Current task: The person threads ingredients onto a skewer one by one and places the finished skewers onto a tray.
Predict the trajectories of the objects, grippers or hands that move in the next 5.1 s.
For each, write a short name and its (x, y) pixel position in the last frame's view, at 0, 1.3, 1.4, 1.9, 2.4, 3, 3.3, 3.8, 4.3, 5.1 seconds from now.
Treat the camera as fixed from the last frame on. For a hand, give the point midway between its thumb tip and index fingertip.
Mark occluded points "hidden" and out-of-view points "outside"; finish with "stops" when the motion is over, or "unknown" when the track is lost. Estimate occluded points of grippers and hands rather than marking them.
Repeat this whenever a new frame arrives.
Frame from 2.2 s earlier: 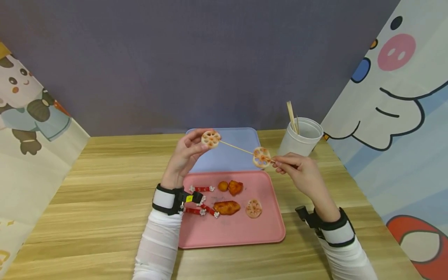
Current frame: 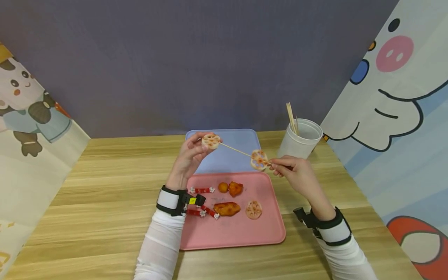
lotus root slice: (211, 142) (210, 143) (211, 143) (204, 140) (204, 140) (208, 140) (209, 141) (212, 143) (218, 146) (223, 149)
left hand: (210, 139) (210, 141) (210, 141) (204, 140) (203, 137) (207, 138) (209, 139) (213, 142) (218, 145) (222, 148)

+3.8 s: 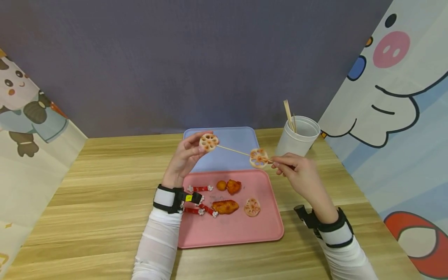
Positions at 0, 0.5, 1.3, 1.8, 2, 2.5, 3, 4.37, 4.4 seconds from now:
bamboo skewer: (244, 154) (240, 154) (234, 153) (233, 154) (235, 155) (236, 157) (244, 153) (273, 156) (273, 156)
lotus root slice: (259, 158) (254, 159) (248, 159) (245, 159) (247, 161) (250, 163) (256, 160) (283, 162) (283, 163)
lotus root slice: (209, 142) (215, 144) (219, 147) (230, 152) (232, 153) (235, 156) (243, 153) (271, 155) (271, 155)
left hand: (209, 140) (215, 143) (218, 146) (229, 152) (232, 152) (235, 155) (242, 166) (257, 211) (257, 211)
right hand: (277, 162) (272, 163) (263, 165) (261, 166) (260, 166) (262, 168) (269, 166) (296, 169) (296, 169)

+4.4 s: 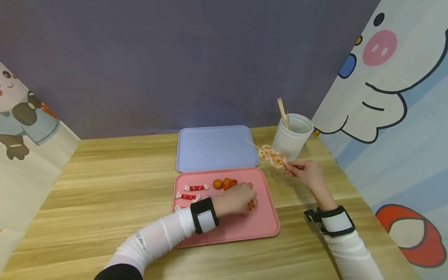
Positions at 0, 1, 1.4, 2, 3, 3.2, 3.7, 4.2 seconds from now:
bamboo skewer: (268, 154) (265, 150) (262, 150) (256, 151) (245, 148) (243, 149) (242, 150) (240, 152)
lotus root slice: (278, 160) (275, 157) (273, 157) (268, 157) (261, 155) (260, 157) stops
lotus root slice: (266, 152) (263, 149) (261, 149) (256, 150) (246, 148) (245, 150) stops
lotus root slice: (251, 205) (235, 175) (226, 167) (216, 149) (203, 133) (202, 134) (206, 137) (209, 141)
left hand: (253, 208) (244, 178) (236, 170) (217, 149) (208, 133) (207, 135) (211, 137) (214, 141)
right hand: (291, 166) (288, 163) (286, 163) (281, 163) (275, 161) (274, 163) stops

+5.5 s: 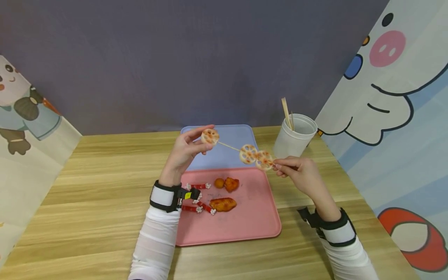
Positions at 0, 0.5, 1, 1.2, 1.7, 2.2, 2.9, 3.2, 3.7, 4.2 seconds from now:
bamboo skewer: (245, 152) (241, 152) (241, 151) (240, 151) (240, 154) (237, 153) (241, 143) stops
lotus root slice: (264, 160) (260, 160) (258, 160) (256, 160) (253, 163) (246, 164) (241, 149) stops
lotus root slice: (249, 154) (245, 153) (243, 152) (241, 152) (240, 154) (237, 152) (240, 140) (240, 143) stops
lotus root slice: (210, 137) (217, 139) (220, 140) (226, 143) (226, 145) (228, 141) (238, 131) (239, 135) stops
left hand: (213, 135) (221, 138) (225, 140) (229, 143) (230, 146) (210, 141) (156, 151) (150, 150) (152, 151) (155, 150)
right hand: (278, 165) (274, 166) (269, 166) (268, 167) (266, 170) (255, 173) (246, 158) (246, 160) (245, 162) (256, 135)

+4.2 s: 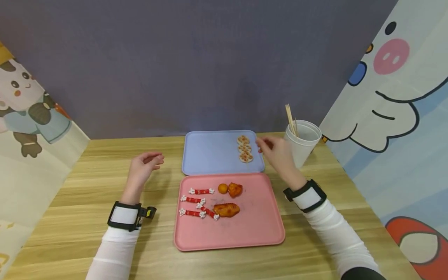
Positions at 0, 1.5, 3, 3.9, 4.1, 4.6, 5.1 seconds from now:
bamboo skewer: hidden hidden (297, 142) (238, 148) (234, 143) (231, 148) (240, 148)
left hand: (161, 154) (188, 159) (245, 155) (242, 156) (242, 157) (242, 156) (245, 164)
right hand: (260, 140) (302, 116) (306, 141) (265, 150) (254, 164) (260, 177) (272, 173)

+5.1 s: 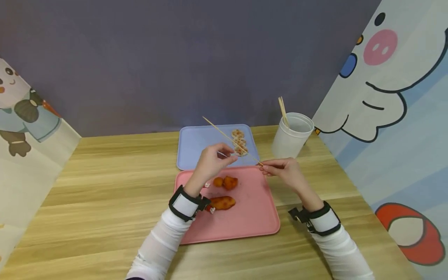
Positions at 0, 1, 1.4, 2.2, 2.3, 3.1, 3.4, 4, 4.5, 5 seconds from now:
bamboo skewer: (234, 142) (262, 151) (259, 149) (244, 140) (244, 141) (243, 146) (242, 147) (241, 147) (236, 147) (232, 147)
orange chicken chunk: (230, 183) (232, 183) (225, 171) (194, 127) (194, 126) (196, 125) (200, 128) (204, 130) (215, 136) (226, 141)
left hand: (239, 158) (233, 188) (229, 172) (195, 126) (194, 124) (195, 121) (198, 124) (202, 128) (214, 134) (225, 140)
right hand: (266, 166) (290, 168) (291, 166) (282, 158) (283, 159) (283, 163) (282, 163) (279, 163) (273, 164) (270, 166)

